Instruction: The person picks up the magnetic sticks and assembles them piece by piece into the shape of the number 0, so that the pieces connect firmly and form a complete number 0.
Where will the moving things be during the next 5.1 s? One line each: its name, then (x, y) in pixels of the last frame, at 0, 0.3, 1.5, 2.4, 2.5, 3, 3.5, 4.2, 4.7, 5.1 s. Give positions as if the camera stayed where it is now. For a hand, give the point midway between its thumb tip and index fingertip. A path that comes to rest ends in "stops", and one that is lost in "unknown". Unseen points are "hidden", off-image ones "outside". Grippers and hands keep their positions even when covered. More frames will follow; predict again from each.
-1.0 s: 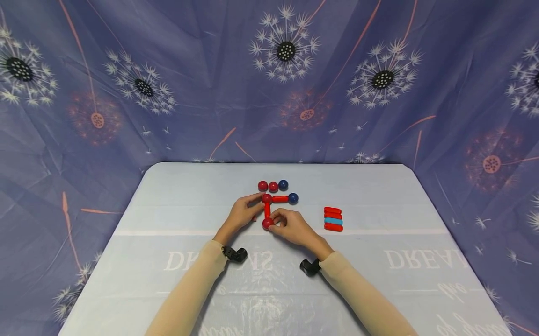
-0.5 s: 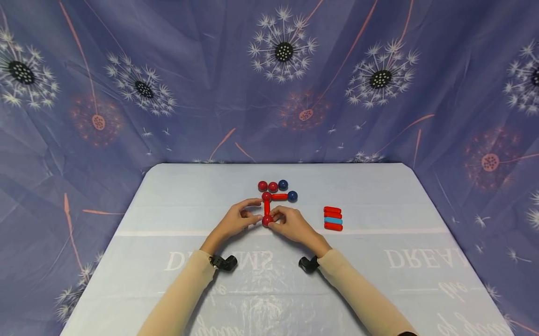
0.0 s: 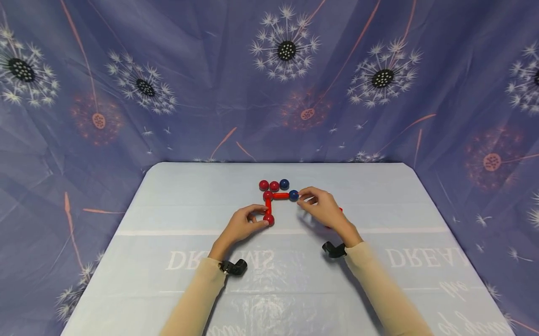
red magnetic stick: hidden hidden (333, 208) (332, 203) (330, 203) (322, 204) (309, 205) (301, 208) (299, 210) (297, 213)
right hand: (298, 200) (322, 198) (341, 210) (339, 205) (337, 205) (328, 205) (315, 207) (307, 210) (305, 213) (302, 215)

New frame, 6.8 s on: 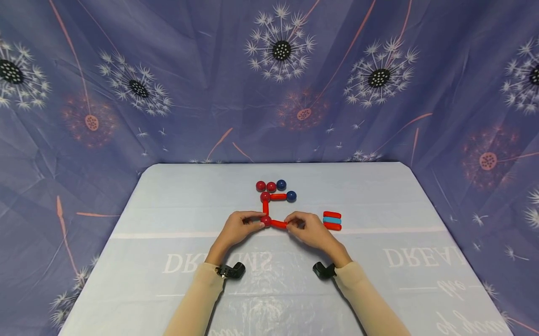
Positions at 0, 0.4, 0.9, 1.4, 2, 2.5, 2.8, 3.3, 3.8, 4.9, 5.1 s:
red magnetic stick: (279, 224) (276, 228) (274, 230) (274, 230) (274, 230) (274, 231) (272, 232) (271, 234) (269, 236) stops
right hand: (287, 227) (284, 234) (280, 236) (280, 236) (281, 237) (280, 237) (276, 239) (273, 240) (271, 241) (277, 193) (279, 186)

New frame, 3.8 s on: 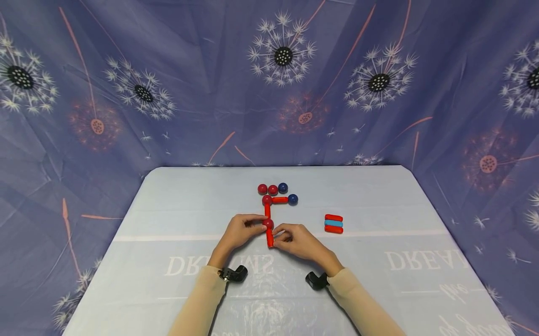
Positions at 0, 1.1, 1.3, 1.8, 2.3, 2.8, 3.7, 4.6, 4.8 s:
blue magnetic ball: (283, 188) (283, 188) (282, 187) (283, 186) (284, 187) (285, 192) (277, 236) (269, 251) (267, 251)
right hand: (273, 243) (278, 196) (280, 188) (281, 187) (283, 187) (284, 192) (276, 239) (266, 255) (265, 255)

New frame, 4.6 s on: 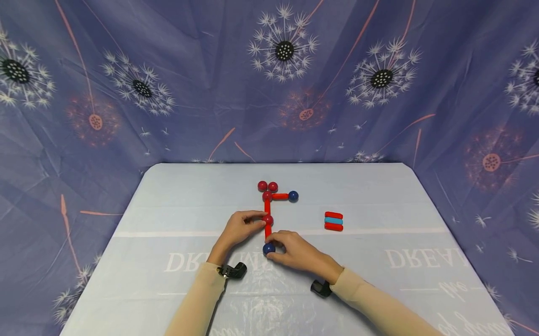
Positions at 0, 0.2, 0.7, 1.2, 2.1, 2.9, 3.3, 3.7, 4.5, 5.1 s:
red magnetic stick: (334, 215) (334, 215) (334, 215) (334, 215) (333, 214) (329, 212) (304, 230) (290, 246) (283, 248) (283, 249)
left hand: (266, 220) (266, 221) (264, 220) (264, 239) (269, 252) stops
right hand: (266, 253) (265, 253) (275, 249) (306, 232) (338, 216) (333, 215) (307, 233) (293, 248) (285, 250) (284, 251)

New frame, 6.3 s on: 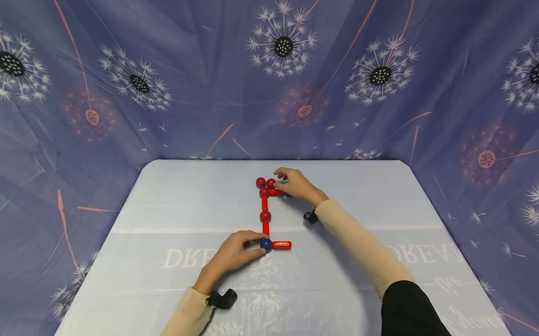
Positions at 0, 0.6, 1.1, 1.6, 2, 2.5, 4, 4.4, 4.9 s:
red magnetic ball: (271, 183) (271, 183) (271, 183) (275, 181) (285, 184) (294, 200) (296, 237) stops
right hand: (274, 180) (272, 181) (271, 183) (274, 182) (284, 184) (295, 203) (297, 240) (296, 231) (279, 204)

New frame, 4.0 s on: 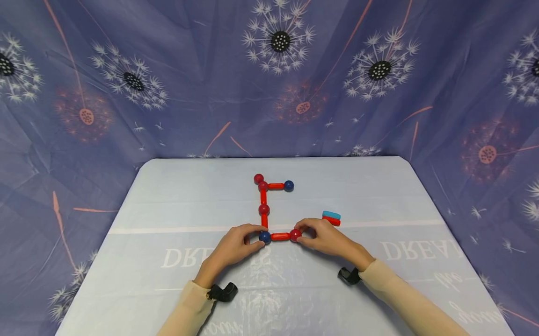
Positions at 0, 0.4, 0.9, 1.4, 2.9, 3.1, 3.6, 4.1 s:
red magnetic ball: (259, 178) (259, 178) (259, 178) (259, 178) (258, 179) (260, 176) (271, 173) (278, 175)
right hand: (296, 238) (295, 229) (277, 202) (263, 183) (257, 177) (259, 175) (269, 173) (276, 176)

